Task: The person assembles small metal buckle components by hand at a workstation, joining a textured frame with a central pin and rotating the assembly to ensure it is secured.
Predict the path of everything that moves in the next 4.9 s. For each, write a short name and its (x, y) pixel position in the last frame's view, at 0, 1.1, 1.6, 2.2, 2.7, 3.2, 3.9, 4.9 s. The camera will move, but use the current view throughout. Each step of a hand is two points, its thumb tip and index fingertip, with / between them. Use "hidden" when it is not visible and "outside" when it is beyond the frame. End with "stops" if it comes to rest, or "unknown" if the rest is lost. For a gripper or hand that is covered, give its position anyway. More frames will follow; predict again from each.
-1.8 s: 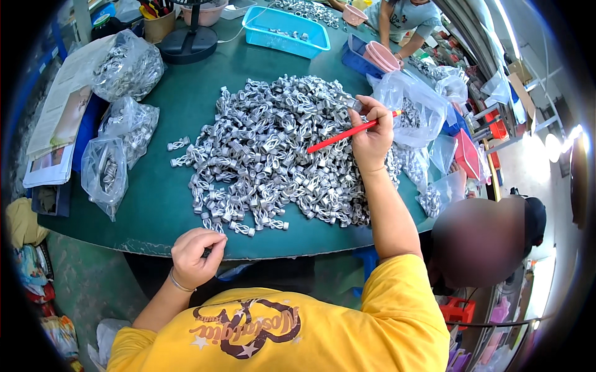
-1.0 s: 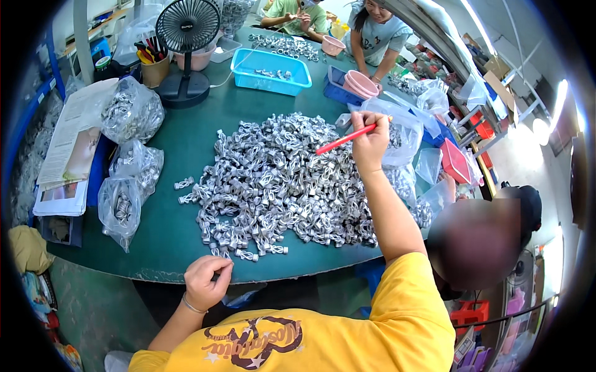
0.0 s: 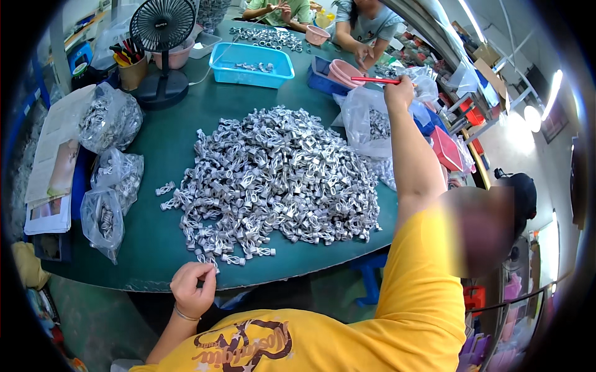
red pencil: (380, 81) (365, 74) (409, 91) (272, 258) (284, 273) (284, 265) (272, 265) (289, 270)
left hand: (210, 268)/(208, 267) (211, 269)/(209, 267) (214, 266)/(211, 263) (215, 264)/(213, 260) (223, 277)/(221, 266) (222, 283)/(222, 280) (218, 279)/(219, 278) outside
right hand: (387, 79)/(395, 80) (370, 72)/(376, 75) (384, 66)/(371, 67) (254, 235)/(256, 229) (267, 249)/(266, 248) (267, 240)/(273, 237) (255, 239)/(262, 239) (273, 245)/(277, 246)

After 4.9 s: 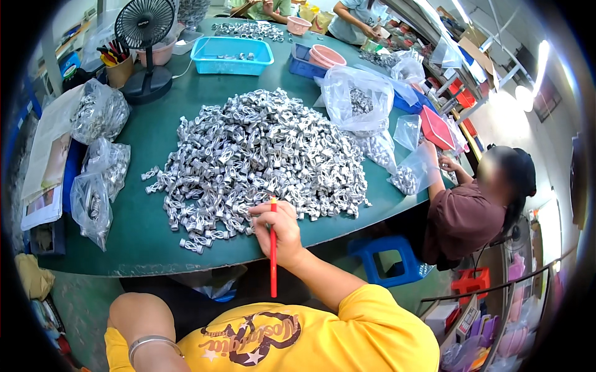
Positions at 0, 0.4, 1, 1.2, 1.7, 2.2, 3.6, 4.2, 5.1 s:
red pencil: (273, 247) (299, 245) (293, 258) (280, 254) (266, 243) (267, 264) (254, 246) (257, 239) (258, 228)
silver metal buckle: hidden hidden (257, 234) (250, 232) (240, 239) (229, 246) (223, 246) hidden hidden
right hand: (256, 222)/(259, 222) (282, 216)/(283, 213) (266, 235)/(273, 234) (264, 231)/(267, 228) (253, 224)/(259, 219) (238, 250)/(252, 244) (244, 225)/(246, 222) (251, 224)/(249, 216) (249, 214)/(258, 213)

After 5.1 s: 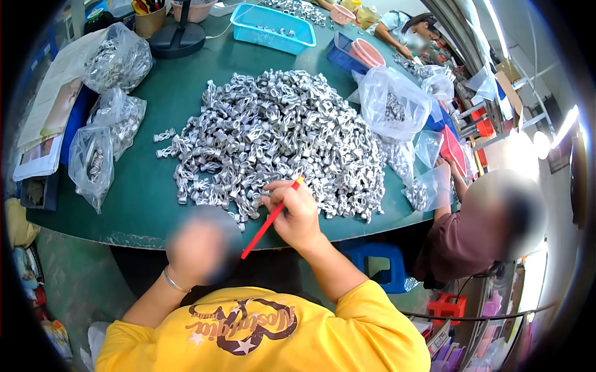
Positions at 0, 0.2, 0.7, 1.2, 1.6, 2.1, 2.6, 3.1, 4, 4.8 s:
red pencil: (273, 216) (279, 217) (290, 232) (299, 226) (290, 260) (279, 270) (270, 277) (292, 256) (258, 257) (256, 245)
silver metal buckle: hidden hidden hidden (272, 192) (243, 236) (240, 247) (236, 255) (223, 242) (219, 236) (214, 226)
left hand: (219, 241)/(225, 229) (221, 236)/(221, 230) (223, 235)/(223, 229) (223, 237)/(222, 223) (226, 246)/(226, 232) (230, 258)/(228, 243) (227, 262)/(225, 250) (217, 249)/(216, 243) (214, 240)/(211, 234) (212, 237)/(207, 221)
right hand: (265, 199)/(276, 200) (279, 194)/(286, 196) (284, 206)/(293, 208) (277, 197)/(296, 198) (255, 236)/(274, 232) (249, 251)/(273, 240) (240, 260)/(265, 255) (252, 235)/(245, 228) (221, 241)/(231, 237) (222, 223)/(232, 221)

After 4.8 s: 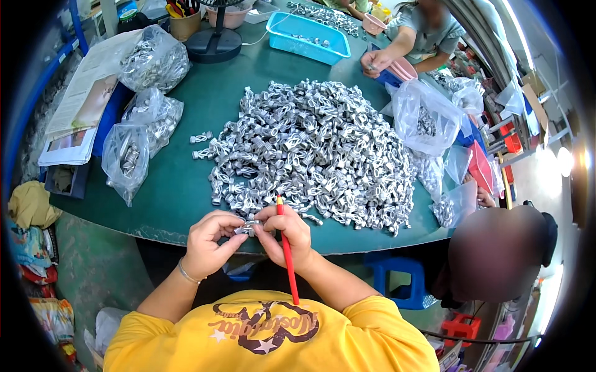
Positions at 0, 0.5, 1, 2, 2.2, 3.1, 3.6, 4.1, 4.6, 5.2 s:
red pencil: (287, 249) (287, 250) (285, 249) (297, 247) (293, 252) (304, 279) (302, 277) (314, 268) (295, 259) (296, 268)
silver metal buckle: (247, 228) (248, 224) (246, 227) (253, 229) (253, 236) (260, 256) (262, 263) (254, 267) hidden hidden
silver metal buckle: hidden hidden hidden hidden hidden (260, 234) (260, 234) (260, 234) (262, 244) (258, 259)
left hand: (243, 239)/(240, 223) (239, 233)/(238, 221) (243, 235)/(240, 222) (247, 239)/(244, 220) (250, 248)/(245, 230) (248, 262)/(244, 251) (250, 270)/(246, 255) (245, 274)/(243, 264) (251, 251)/(249, 229) (255, 263)/(252, 247)
right hand: (255, 225)/(266, 225) (256, 226)/(267, 224) (256, 226)/(269, 223) (262, 231)/(273, 226) (259, 238)/(272, 233) (272, 263)/(293, 252) (270, 262)/(286, 253) (286, 242)/(303, 243) (276, 243)/(293, 243) (273, 256)/(288, 248)

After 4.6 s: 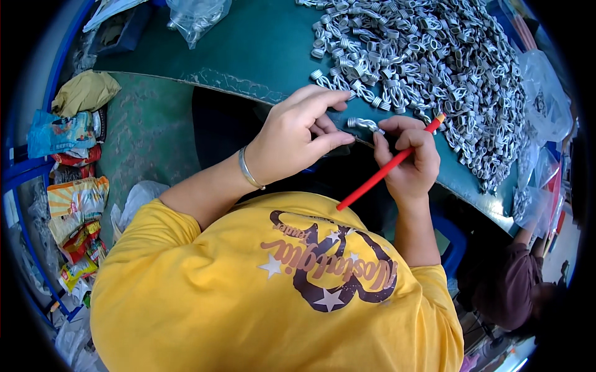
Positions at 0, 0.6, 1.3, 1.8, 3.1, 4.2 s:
red pencil: (392, 164) (391, 175) (393, 175) (395, 148) (400, 155) (402, 171)
silver metal buckle: (365, 125) (357, 140) (334, 149) hidden hidden hidden
silver metal buckle: (367, 95) (367, 95) (367, 95) (371, 103) (325, 144) hidden
silver metal buckle: hidden hidden hidden hidden (387, 98) (360, 132)
left hand: (341, 133)/(350, 102) (344, 148)/(349, 125) (320, 157)/(327, 138) (333, 143)/(339, 124) (313, 154)/(320, 138) (340, 137)/(349, 120)
right hand: (375, 134)/(399, 141) (368, 148)/(391, 146) (372, 139)/(398, 149) (388, 113)/(404, 121) (383, 125)/(407, 135) (386, 130)/(402, 138)

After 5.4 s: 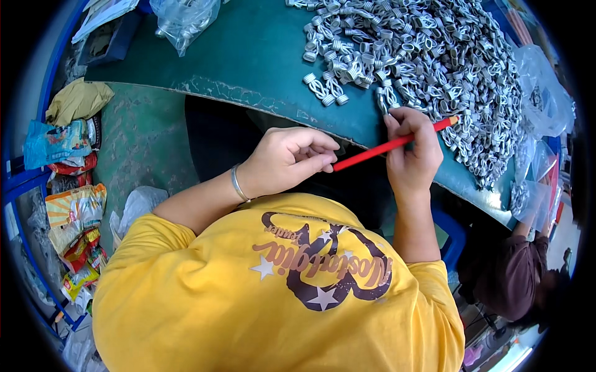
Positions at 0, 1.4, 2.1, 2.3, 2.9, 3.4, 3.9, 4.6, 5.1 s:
red pencil: (395, 144) (404, 150) (409, 179) (391, 180) (379, 165) (372, 147) (365, 139) (403, 170) (386, 186)
silver metal buckle: (384, 100) (328, 148) hidden hidden hidden hidden hidden hidden hidden
silver metal buckle: (392, 94) (392, 94) (360, 138) (356, 144) (323, 144) hidden hidden hidden hidden
silver metal buckle: (335, 88) (335, 88) (335, 88) (335, 88) (335, 88) (335, 88) (335, 88) (353, 128) (348, 145)
left hand: (324, 159)/(334, 143) (313, 156)/(321, 137) (343, 145)/(350, 122) (341, 150)/(350, 130) (307, 153)/(311, 141) (294, 133)/(295, 128) (292, 136)/(294, 131) (331, 132)/(340, 109) (322, 150)/(328, 132)
right hand: (389, 120)/(403, 128) (388, 123)/(410, 133) (381, 137)/(400, 146) (370, 146)/(394, 153) (359, 133)/(382, 145) (361, 112)/(377, 124) (351, 116)/(367, 121) (373, 133)/(391, 138) (360, 158)/(397, 161)

